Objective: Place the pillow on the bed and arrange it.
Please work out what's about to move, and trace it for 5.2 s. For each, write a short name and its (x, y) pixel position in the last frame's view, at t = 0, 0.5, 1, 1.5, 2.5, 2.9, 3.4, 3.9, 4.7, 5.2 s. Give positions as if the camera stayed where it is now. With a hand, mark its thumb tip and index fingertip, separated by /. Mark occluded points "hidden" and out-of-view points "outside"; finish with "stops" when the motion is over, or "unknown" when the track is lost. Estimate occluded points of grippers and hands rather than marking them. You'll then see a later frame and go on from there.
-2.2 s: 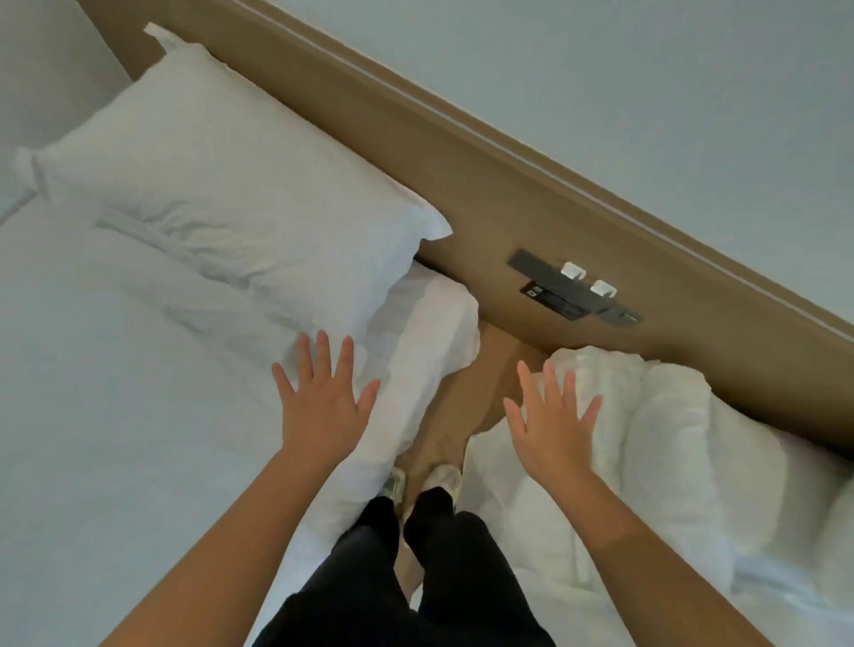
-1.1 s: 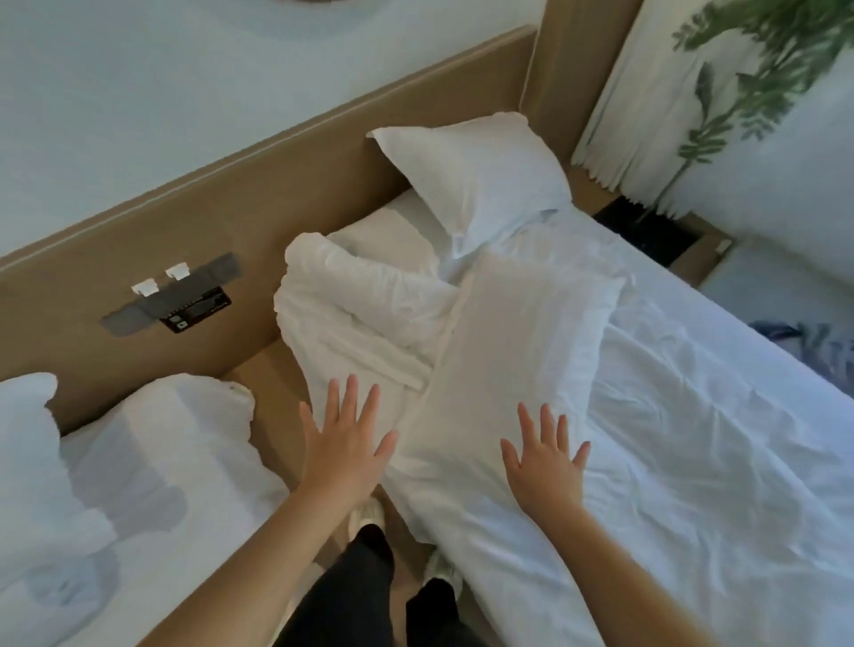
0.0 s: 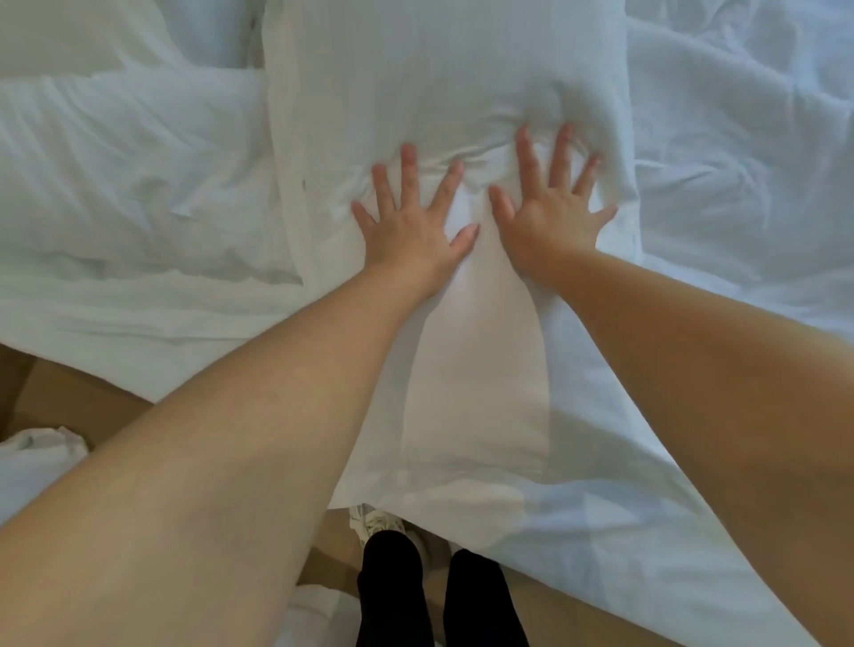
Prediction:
white pillow: (467, 213) (459, 238) (467, 384) hidden hidden hidden outside outside outside outside
left hand: (475, 223)/(452, 159) (428, 234)/(329, 257) (288, 357)/(279, 379) unknown
right hand: (496, 187)/(527, 132) (489, 203)/(591, 203) (593, 302)/(600, 332) unknown

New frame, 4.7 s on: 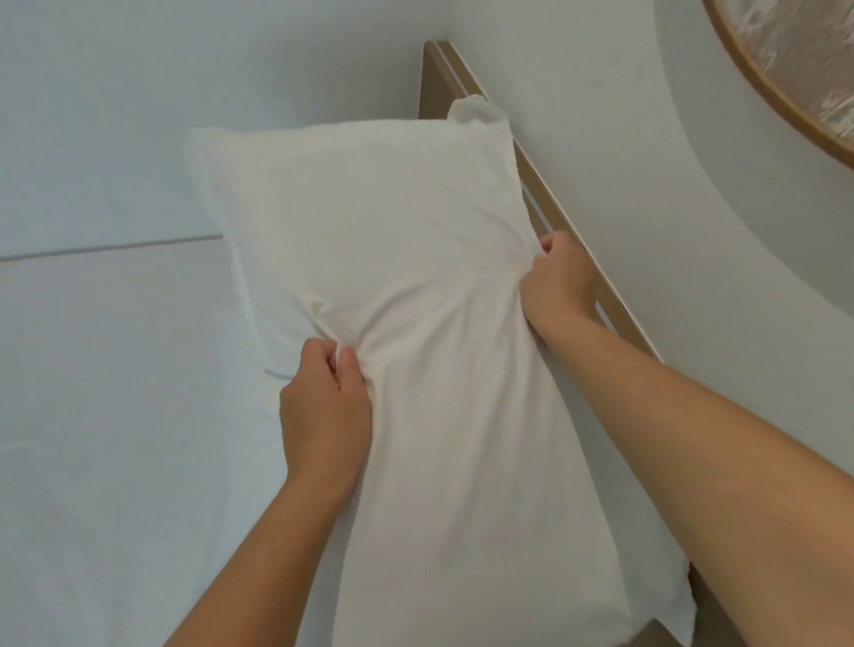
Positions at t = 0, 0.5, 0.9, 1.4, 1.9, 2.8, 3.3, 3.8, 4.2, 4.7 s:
white pillow: (440, 360) (418, 357) (420, 370) (434, 352) stops
left hand: (339, 347)/(344, 369) (402, 373)/(375, 330) (417, 393)/(385, 340) outside/(397, 575) unknown
right hand: (551, 261)/(542, 245) (437, 313)/(457, 276) (458, 340)/(471, 301) outside unknown

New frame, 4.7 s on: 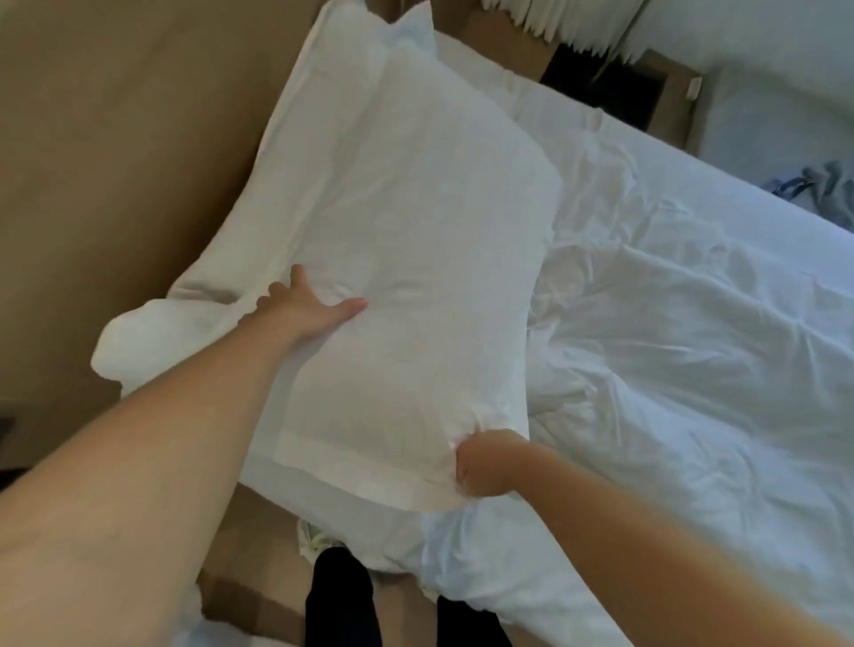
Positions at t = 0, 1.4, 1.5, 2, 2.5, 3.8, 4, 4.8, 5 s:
white pillow: (414, 287) (388, 388) (357, 438) outside hidden hidden hidden hidden hidden
white pillow: (274, 200) (274, 200) (274, 200) (274, 200) (274, 200) (274, 200) (274, 200) (322, 233) (321, 223)
left hand: (362, 301)/(293, 267) (305, 361)/(304, 389) (244, 438)/(252, 464) unknown
right hand: (460, 478)/(470, 475) (479, 397)/(479, 419) (466, 435)/(465, 461) outside unknown

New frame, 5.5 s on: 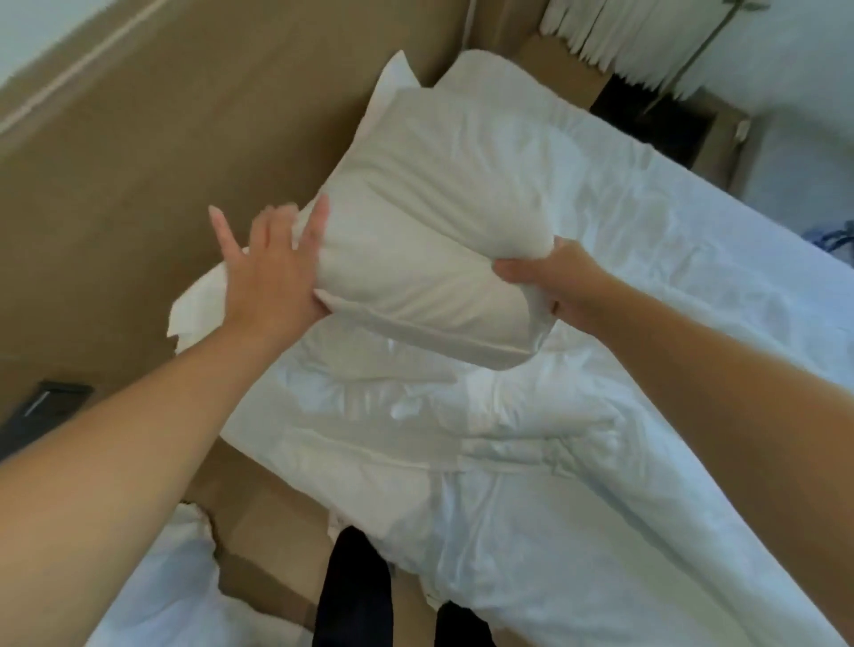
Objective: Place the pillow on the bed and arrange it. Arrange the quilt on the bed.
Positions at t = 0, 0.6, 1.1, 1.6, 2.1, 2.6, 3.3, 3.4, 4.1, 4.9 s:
white pillow: (434, 227) (490, 385) (462, 366) (464, 477) outside hidden outside outside outside hidden
left hand: (345, 296)/(313, 207) (440, 527)/(422, 496) (432, 382)/(368, 387) (399, 458)/(383, 462) outside unknown
right hand: (494, 278)/(501, 257) (555, 508)/(579, 487) (508, 390)/(560, 397) (563, 454)/(572, 456) outside unknown

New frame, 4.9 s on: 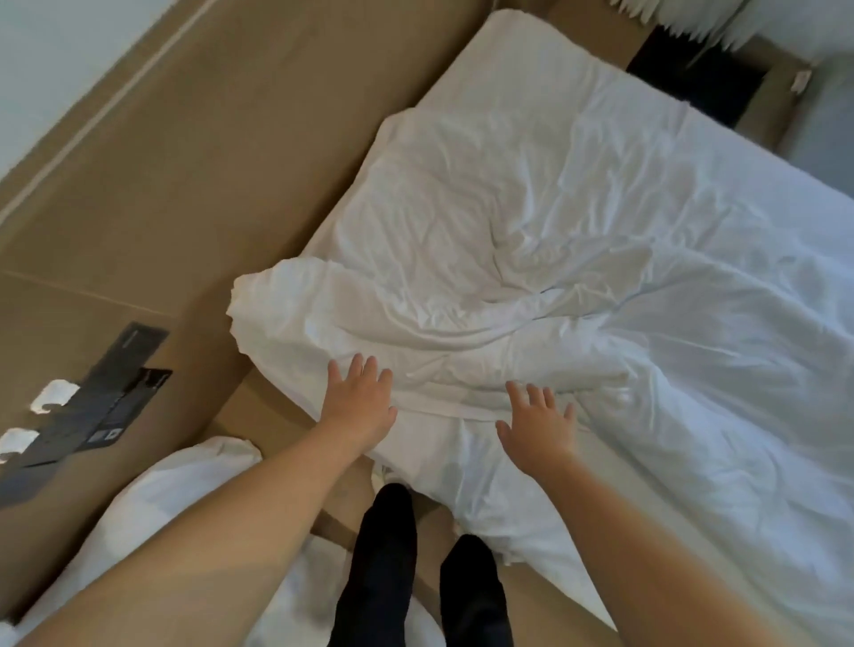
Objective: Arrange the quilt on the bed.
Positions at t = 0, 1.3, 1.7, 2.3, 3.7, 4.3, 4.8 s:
white quilt: (600, 334) (534, 356) (493, 330) (508, 277) (466, 250) (525, 252) (528, 246)
left hand: (394, 398)/(385, 365) (399, 425)/(398, 421) (440, 293)/(423, 251) (489, 131)/(494, 124) (387, 199)/(366, 163) (470, 199)/(467, 166) (467, 190)/(460, 163)
right hand: (499, 416)/(510, 376) (473, 451)/(479, 450) (509, 298)/(538, 255) (611, 163)/(622, 149) (483, 213)/(496, 180) (549, 262)/(566, 226) (567, 235)/(591, 207)

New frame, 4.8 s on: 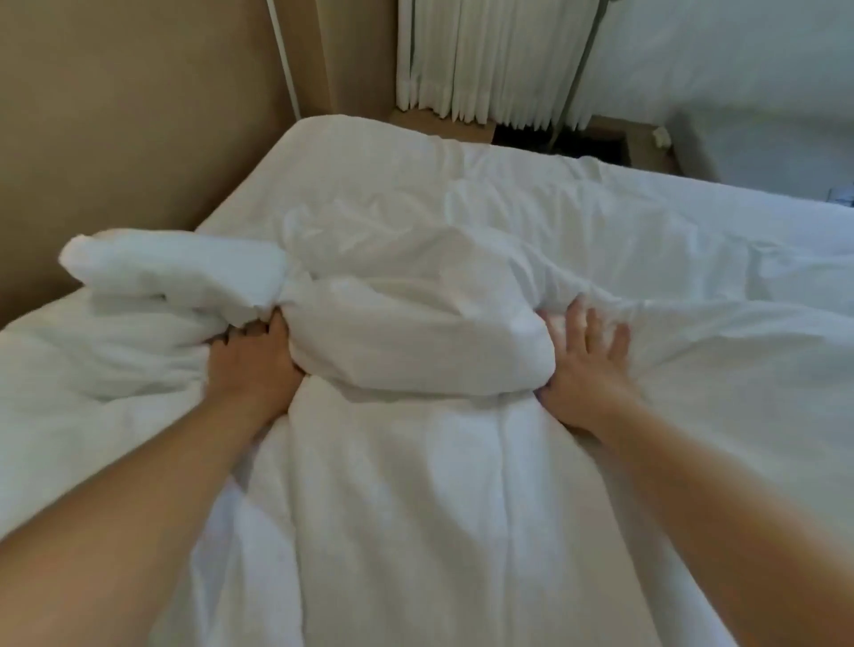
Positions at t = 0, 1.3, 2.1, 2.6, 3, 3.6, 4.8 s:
white quilt: (467, 427) (409, 276) (437, 386) (492, 602) outside outside outside
left hand: (303, 356)/(274, 312) (225, 83)/(208, 72) (381, 410)/(340, 352) outside/(315, 610) outside outside unknown
right hand: (530, 376)/(547, 313) (516, 83)/(525, 84) (469, 343)/(477, 307) outside/(519, 646) outside outside outside

